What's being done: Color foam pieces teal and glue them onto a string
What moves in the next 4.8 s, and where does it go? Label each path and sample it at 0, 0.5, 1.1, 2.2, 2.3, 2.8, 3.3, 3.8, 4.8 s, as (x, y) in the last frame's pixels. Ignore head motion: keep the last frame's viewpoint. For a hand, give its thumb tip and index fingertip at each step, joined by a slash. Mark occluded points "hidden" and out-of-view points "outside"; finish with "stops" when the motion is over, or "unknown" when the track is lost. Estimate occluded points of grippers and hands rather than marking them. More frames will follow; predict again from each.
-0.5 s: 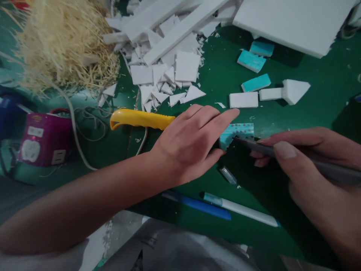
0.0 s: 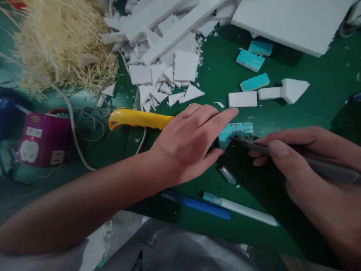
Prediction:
gray marker pen: (299, 158) (300, 158) (307, 160) (314, 156) (317, 157) (325, 158) (331, 159) (324, 161) (313, 166)
teal dotted V-notched foam piece: (230, 132) (230, 132) (231, 132) (231, 133) (231, 133) (240, 135) (232, 137) (227, 135) (222, 135)
left hand: (218, 140)/(233, 113) (218, 141)/(233, 113) (220, 142)/(234, 112) (224, 146)/(240, 110) (220, 144)/(245, 111) (210, 139)/(265, 110) (226, 147)/(252, 105) (222, 143)/(245, 107) (220, 141)/(242, 107)
right hand: (266, 139)/(261, 147) (267, 137)/(261, 143) (268, 139)/(262, 148) (282, 134)/(276, 143) (288, 133)/(280, 142) unknown

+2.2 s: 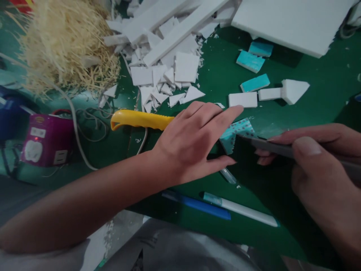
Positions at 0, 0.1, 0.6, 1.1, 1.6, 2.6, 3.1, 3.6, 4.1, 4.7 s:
gray marker pen: (313, 157) (317, 157) (324, 158) (330, 159) (323, 161) (312, 166) (317, 165) (311, 163) (309, 162) (311, 165)
teal dotted V-notched foam piece: (231, 133) (231, 133) (240, 136) (232, 137) (227, 136) (223, 135) stops
left hand: (224, 146)/(240, 111) (220, 145)/(244, 111) (211, 140)/(265, 111) (226, 147)/(252, 106) (222, 143)/(245, 107) (220, 141)/(242, 107) stops

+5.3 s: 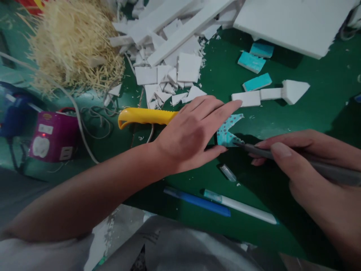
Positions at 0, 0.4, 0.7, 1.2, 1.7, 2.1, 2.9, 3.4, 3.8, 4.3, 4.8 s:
gray marker pen: (305, 163) (304, 159) (295, 158) (290, 159) (292, 157) (303, 161) (294, 159) (287, 158) (289, 158) (313, 163) (320, 162)
teal dotted V-notched foam piece: (225, 133) (224, 133) (224, 133) (224, 133) (224, 132) (224, 132) (225, 132) (227, 132) (227, 132) (233, 143) (230, 139)
right hand: (268, 144)/(263, 151) (267, 139)/(262, 144) (258, 144)/(255, 143) (254, 143)/(251, 146) (253, 143)/(252, 145) (266, 139)/(260, 147) (257, 144)/(254, 146) (250, 145)/(249, 147) (256, 143)/(251, 144) (282, 145)/(275, 147) (293, 141)/(278, 144)

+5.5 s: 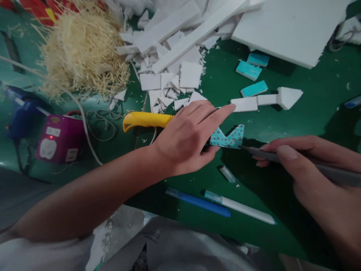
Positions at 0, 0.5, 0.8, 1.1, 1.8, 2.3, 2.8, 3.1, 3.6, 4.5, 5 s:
gray marker pen: (307, 165) (308, 165) (310, 164) (310, 162) (302, 166) (299, 166) (337, 153) outside outside outside hidden
teal dotted V-notched foam piece: (227, 141) (227, 141) (227, 141) (227, 141) (227, 140) (227, 140) (233, 150) stops
larger white foam rectangle: (244, 104) (244, 104) (244, 104) (244, 104) (244, 104) (244, 104) (244, 104) (246, 105) (239, 133) (237, 116) (228, 82)
left hand: (213, 138)/(232, 110) (213, 138)/(232, 109) (213, 138)/(233, 109) (213, 137)/(233, 109) (213, 138)/(233, 109) (213, 138)/(233, 109) (226, 152)/(242, 118) (228, 128)/(231, 116) (231, 108)/(240, 99) (229, 117)/(234, 111) (218, 83)/(229, 71)
right hand: (273, 145)/(270, 150) (270, 143)/(263, 150) (271, 145)/(266, 151) (273, 143)/(267, 149) (265, 145)/(260, 152) (264, 146)/(257, 152) (328, 137)/(304, 134) unknown

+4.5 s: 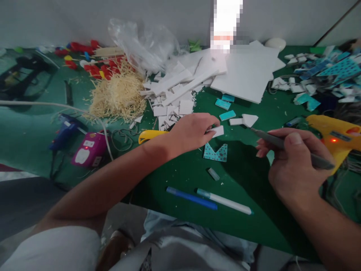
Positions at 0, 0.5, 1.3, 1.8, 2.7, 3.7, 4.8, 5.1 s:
gray marker pen: (293, 148) (305, 148) (308, 148) (305, 147) (300, 148) (300, 146) (305, 147) (301, 148)
teal dotted V-notched foam piece: (215, 155) (215, 155) (215, 155) (215, 155) (215, 155) (217, 155) (252, 130) (252, 130)
larger white foam rectangle: (216, 132) (207, 112) hidden hidden hidden hidden hidden hidden
left hand: (211, 132)/(215, 129) (201, 112)/(208, 105) (228, 112)/(240, 112) (208, 114)/(210, 106) (213, 125)/(207, 117) (229, 132)/(222, 126) (224, 116)/(225, 111) (213, 122)/(216, 118)
right hand: (284, 133)/(273, 135) (300, 129)/(285, 135) (305, 129)/(287, 134) (304, 130)/(285, 135) (294, 129)/(282, 135) (294, 128)/(284, 137) (305, 132)/(291, 136) (292, 129)/(282, 138)

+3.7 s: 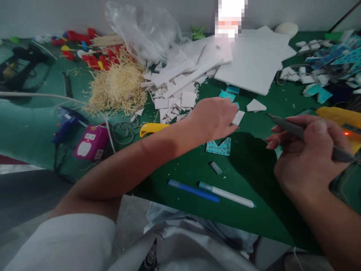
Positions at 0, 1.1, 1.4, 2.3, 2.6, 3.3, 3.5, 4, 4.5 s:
gray marker pen: (311, 138) (316, 139) (312, 140) (252, 144) (251, 145) (250, 146) (255, 151) (251, 145) (247, 145)
teal dotted V-notched foam piece: (219, 149) (257, 123) stops
teal foam rectangle: (233, 107) (233, 107) (229, 114) (210, 139) stops
left hand: (233, 126)/(225, 119) (229, 109)/(229, 104) (216, 115)/(219, 111) (209, 141)/(208, 140) (208, 141)/(208, 140) (208, 141)/(207, 140) (208, 141)/(207, 141) (207, 145)/(205, 140) (205, 141)/(205, 141)
right hand: (307, 118)/(293, 129) (318, 122)/(301, 128) (304, 120)/(291, 130) (236, 136)/(235, 140) (236, 135)/(234, 139) (234, 136)/(232, 139) (236, 140)/(232, 148) (234, 134)/(233, 139) (230, 136)/(229, 140)

